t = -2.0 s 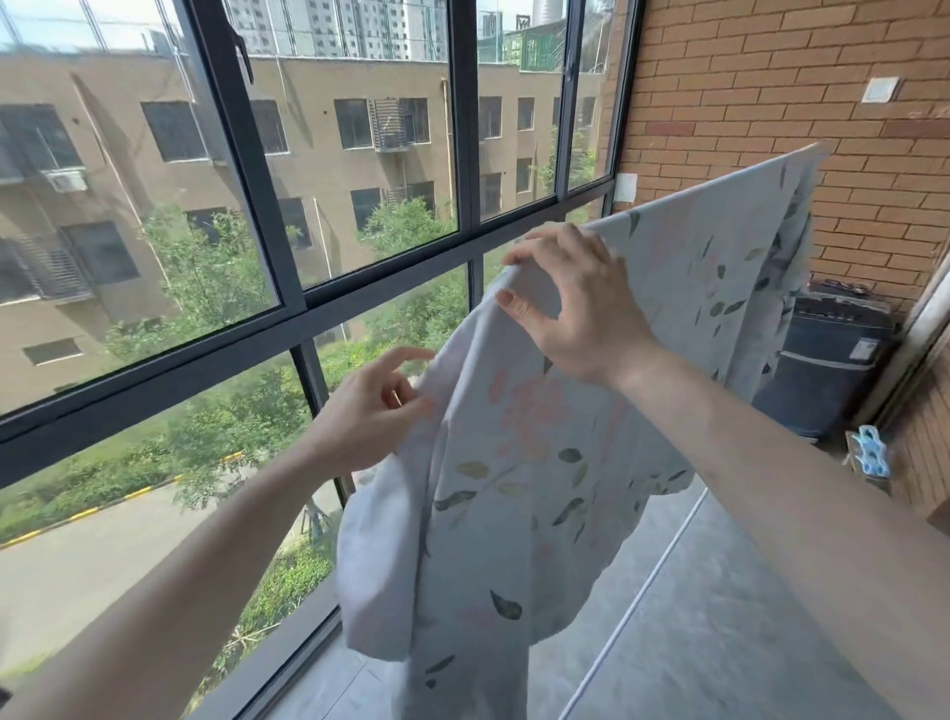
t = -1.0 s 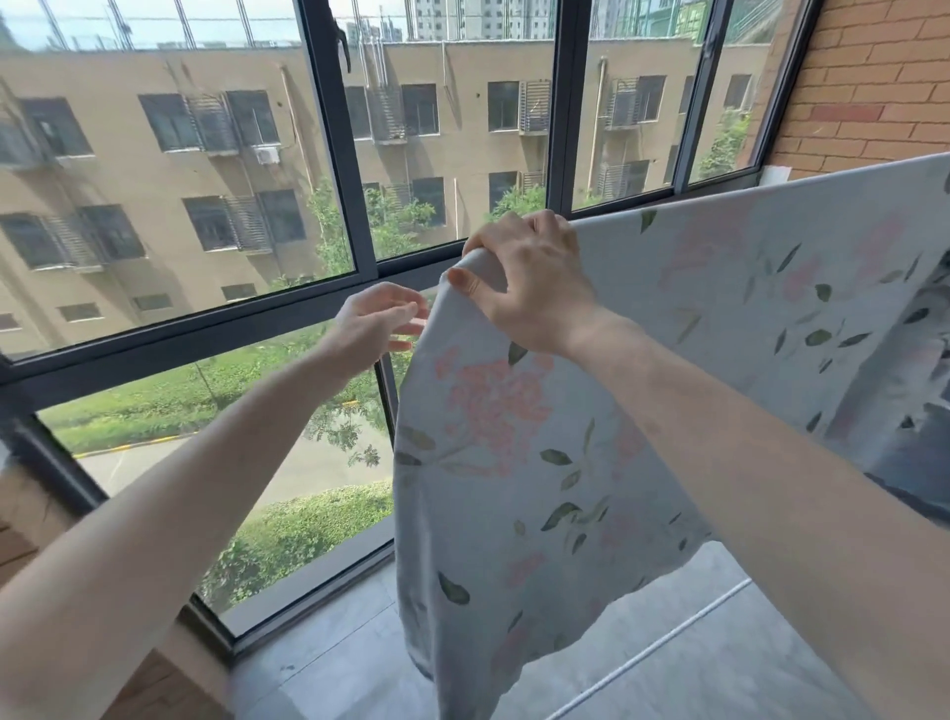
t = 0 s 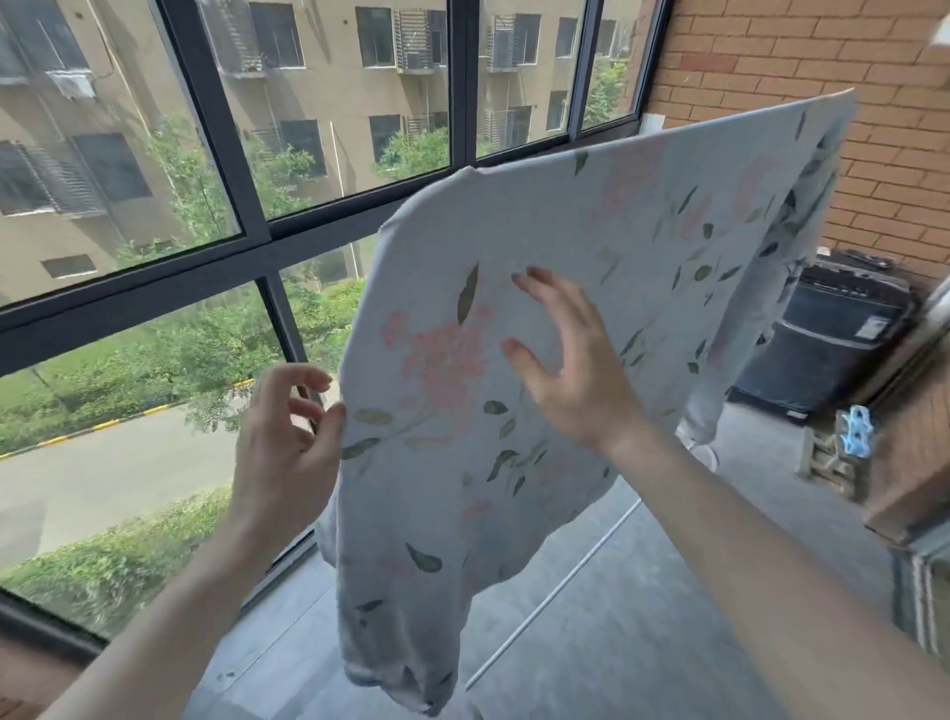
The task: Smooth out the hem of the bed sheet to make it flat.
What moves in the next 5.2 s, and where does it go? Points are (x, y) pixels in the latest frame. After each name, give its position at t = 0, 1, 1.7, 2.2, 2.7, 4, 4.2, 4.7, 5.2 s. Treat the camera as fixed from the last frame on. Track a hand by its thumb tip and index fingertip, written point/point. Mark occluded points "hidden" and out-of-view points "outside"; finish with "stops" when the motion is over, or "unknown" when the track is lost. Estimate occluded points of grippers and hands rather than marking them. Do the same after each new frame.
floral bed sheet: (601, 334) (508, 321) (508, 321) (508, 321) (650, 276) (642, 273) (636, 275) (633, 284) (632, 286)
left hand: (338, 407)/(333, 389) (767, 401)/(776, 383) (806, 246)/(811, 233) (872, 166)/(873, 151) (860, 123)/(855, 86) (849, 112)/(840, 100) stops
right hand: (509, 341)/(517, 283) (850, 421)/(846, 386) (881, 263)/(880, 243) (917, 201)/(916, 184) (902, 138)/(899, 125) (859, 96)/(849, 104) (835, 86)/(831, 89) (840, 137)/(832, 144) (827, 118)/(822, 124)

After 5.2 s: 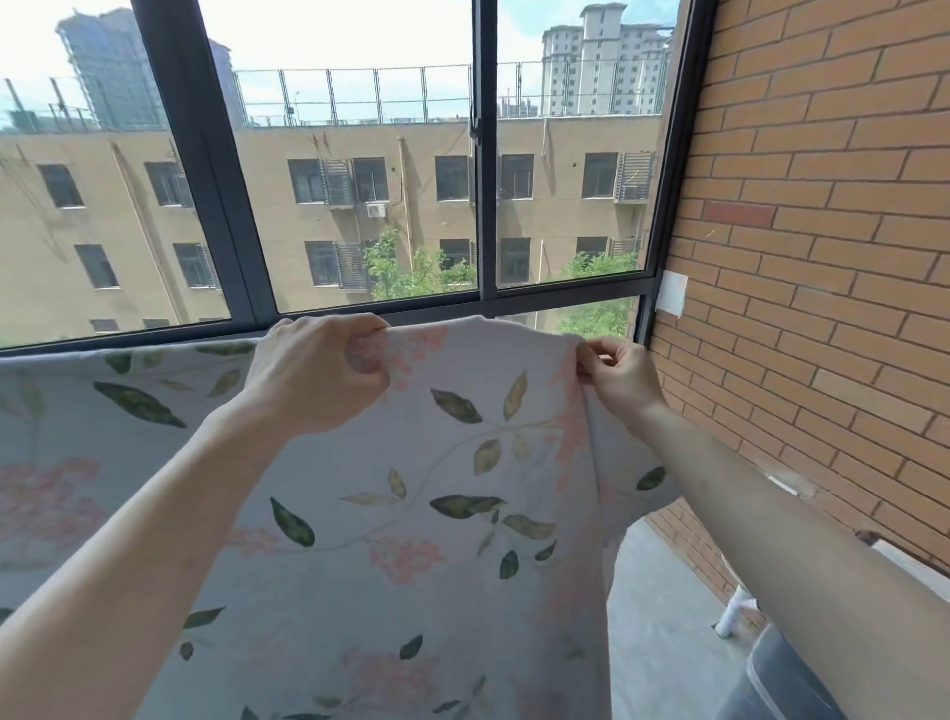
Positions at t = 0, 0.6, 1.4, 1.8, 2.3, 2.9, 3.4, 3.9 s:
floral bed sheet: (341, 527) (337, 531) (344, 567) (343, 568) (344, 570) (220, 572) (303, 490) (303, 490)
left hand: (381, 361)/(392, 331) (386, 358)/(397, 334) (517, 362)/(494, 320) (520, 354)/(484, 329) (523, 350)/(486, 337) (480, 479)/(477, 394) outside outside
right hand: (574, 347)/(570, 357) (558, 326)/(535, 352) (565, 441)/(561, 468) (602, 540)/(590, 565) (613, 496)/(597, 510) (528, 555)/(555, 513) outside/(216, 658) outside

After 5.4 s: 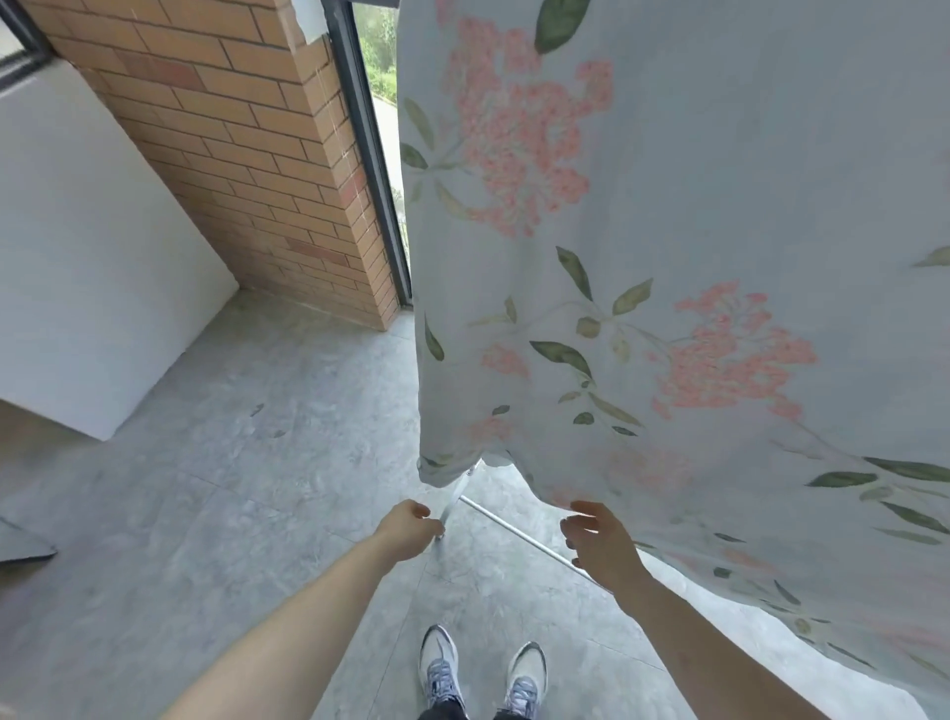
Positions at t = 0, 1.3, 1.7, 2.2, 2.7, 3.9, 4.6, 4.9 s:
floral bed sheet: (690, 282) (551, 372) (532, 375) (531, 393) (601, 361) (601, 361) (623, 419) (626, 420)
left hand: (442, 529)/(424, 513) (449, 466)/(445, 477) (447, 463)/(439, 478) (453, 451)/(437, 464) (464, 518)/(458, 510) (630, 551)/(616, 549) (598, 515)/(588, 520) (593, 519)/(583, 530)
right hand: (564, 528)/(568, 511) (538, 472)/(544, 481) (533, 483)/(535, 489) (534, 496)/(536, 503) (536, 539)/(546, 531) (702, 609)/(706, 616) (664, 563)/(663, 568) (658, 571)/(654, 580)

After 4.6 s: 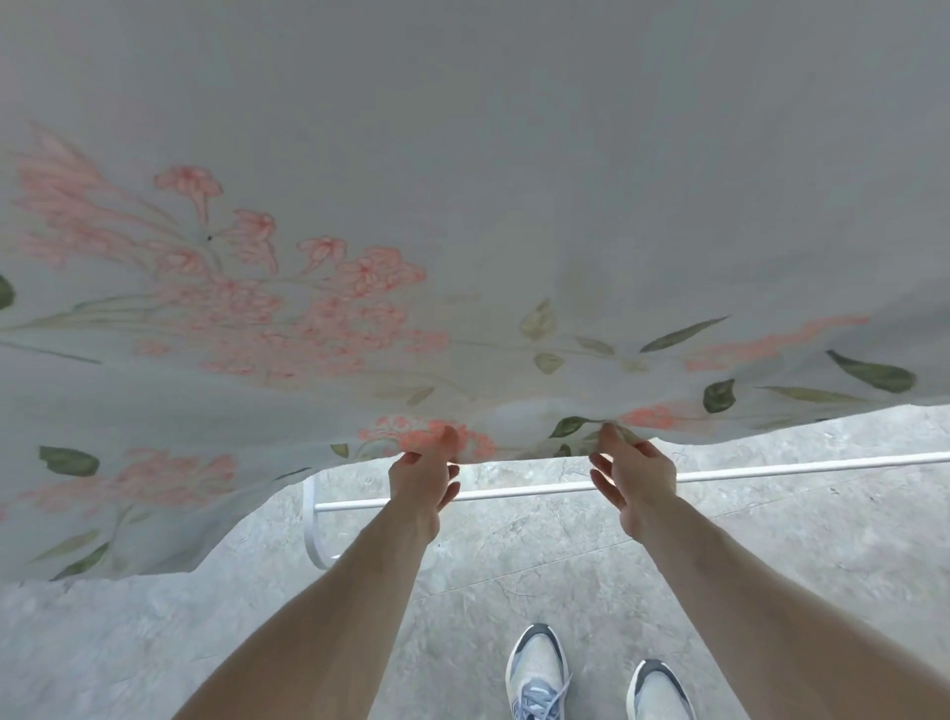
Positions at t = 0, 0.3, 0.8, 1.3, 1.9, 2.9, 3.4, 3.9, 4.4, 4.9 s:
floral bed sheet: (468, 252) (472, 251) (764, 78) (764, 78) (764, 78) (867, 138) (829, 165) (874, 135) outside outside
left hand: (455, 428)/(447, 446) (454, 439)/(451, 465) (577, 584)/(568, 576) outside outside outside outside outside unknown
right hand: (599, 428)/(602, 437) (599, 446)/(601, 463) (811, 647)/(838, 621) outside outside outside outside outside unknown

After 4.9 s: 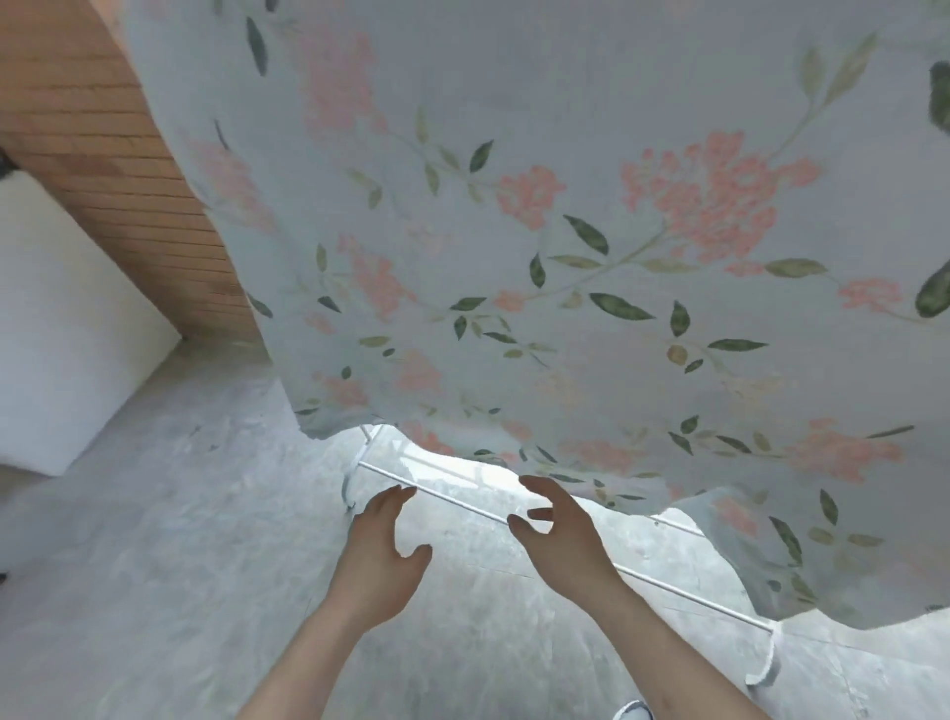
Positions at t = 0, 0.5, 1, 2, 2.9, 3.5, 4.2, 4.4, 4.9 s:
floral bed sheet: (609, 275) (609, 275) (609, 275) (609, 275) (161, 124) outside outside outside (510, 522)
left hand: (425, 544)/(412, 486) (213, 484)/(206, 430) (116, 323)/(110, 282) (73, 138)/(82, 100) (147, 95)/(148, 109) (45, 129)/(23, 135) outside outside (100, 167)/(117, 162)
right hand: (512, 513)/(520, 476) (307, 454)/(313, 417) (215, 313)/(217, 286) (99, 130)/(95, 98) (101, 26)/(139, 23) outside/(12, 21) outside outside (96, 191)/(90, 175)

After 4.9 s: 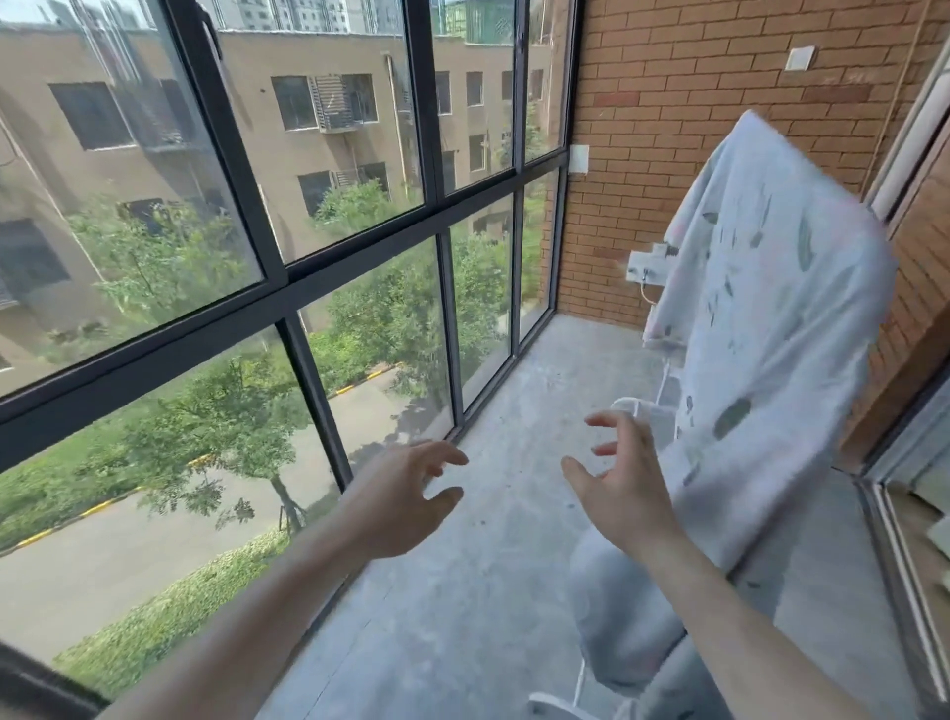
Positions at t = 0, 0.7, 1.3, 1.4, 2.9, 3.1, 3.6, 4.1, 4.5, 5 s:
floral bed sheet: (757, 371) (757, 371) (757, 371) (757, 371) (757, 371) (757, 371) (757, 371) (752, 345) (735, 327) (726, 337)
left hand: (463, 482)/(468, 455) (458, 389)/(466, 376) (487, 323)/(495, 316) (488, 316)/(497, 310) (620, 288)/(625, 287) (627, 296)/(631, 298) (649, 335)/(668, 326) (652, 341)/(656, 334) (630, 311)/(632, 313) (633, 319)/(632, 326)
right hand: (566, 457)/(587, 421) (532, 404)/(554, 387) (547, 347)/(566, 337) (545, 339)/(565, 331) (642, 301)/(655, 305) (646, 305)/(655, 311) (649, 332)/(658, 335) (648, 352)/(663, 360) (646, 341)/(645, 359) (638, 351)/(633, 354)

